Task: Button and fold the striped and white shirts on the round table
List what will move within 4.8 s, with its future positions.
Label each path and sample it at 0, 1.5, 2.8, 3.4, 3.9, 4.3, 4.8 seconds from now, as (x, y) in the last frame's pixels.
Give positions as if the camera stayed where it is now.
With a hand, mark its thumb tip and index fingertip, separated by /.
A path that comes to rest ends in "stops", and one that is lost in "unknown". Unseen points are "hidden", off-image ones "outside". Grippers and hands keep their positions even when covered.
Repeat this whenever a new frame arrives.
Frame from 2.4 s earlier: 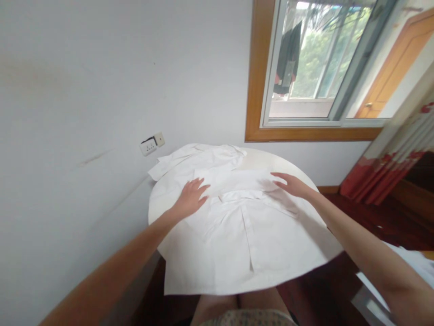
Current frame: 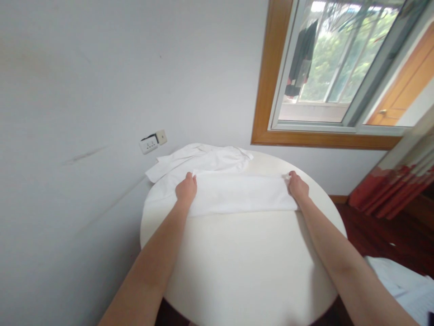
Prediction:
white shirt: (241, 193) (245, 193) (241, 193) (245, 194) (244, 193) (266, 197) (285, 196)
left hand: (195, 177)/(191, 178) (215, 187)/(211, 177) (226, 193)/(227, 186) (216, 188)/(213, 180) (215, 188)/(213, 180) (213, 182)/(215, 174) (210, 183)/(211, 175)
right hand: (292, 179)/(290, 175) (284, 183)/(290, 179) (244, 192)/(246, 186) (279, 184)/(285, 182) (286, 184)/(295, 187) (315, 186)/(317, 187) unknown

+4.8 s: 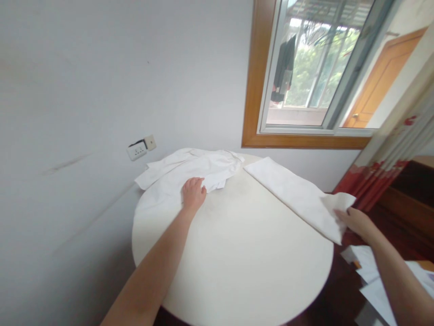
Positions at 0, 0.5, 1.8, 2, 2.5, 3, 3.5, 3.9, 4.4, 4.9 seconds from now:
white shirt: (276, 195) (298, 192) (299, 182) stops
white shirt: (188, 172) (188, 172) (201, 167) (206, 167) (252, 159) (233, 230) (255, 239) (258, 248) (256, 295) hidden
left hand: (203, 187)/(204, 179) (204, 188)/(205, 181) (206, 158)/(200, 153) (206, 160)/(202, 160) (230, 142)/(223, 143) (304, 304)/(289, 294) (252, 199)/(249, 204) (234, 208)/(228, 204) (213, 203)/(213, 197) (134, 203)/(154, 173)

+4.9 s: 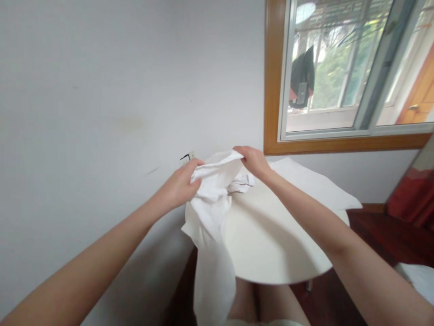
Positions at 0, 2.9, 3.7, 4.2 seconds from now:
white shirt: (212, 217) (261, 209) (261, 227) (259, 223)
left hand: (199, 181)/(205, 170) (225, 90)/(220, 68) (246, 162)/(244, 163) (246, 158)/(245, 158)
right hand: (244, 156)/(233, 149) (305, 71)/(304, 84) (274, 155)/(277, 166) (267, 156)/(265, 155)

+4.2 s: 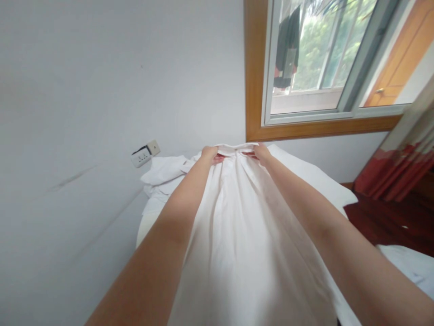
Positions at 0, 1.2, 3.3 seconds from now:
white shirt: (244, 235) (250, 262) (240, 259)
left hand: (223, 150)/(222, 150) (229, 250)/(223, 252) unknown
right hand: (252, 147)/(249, 145) (314, 263)/(313, 262) (332, 207)/(338, 214)

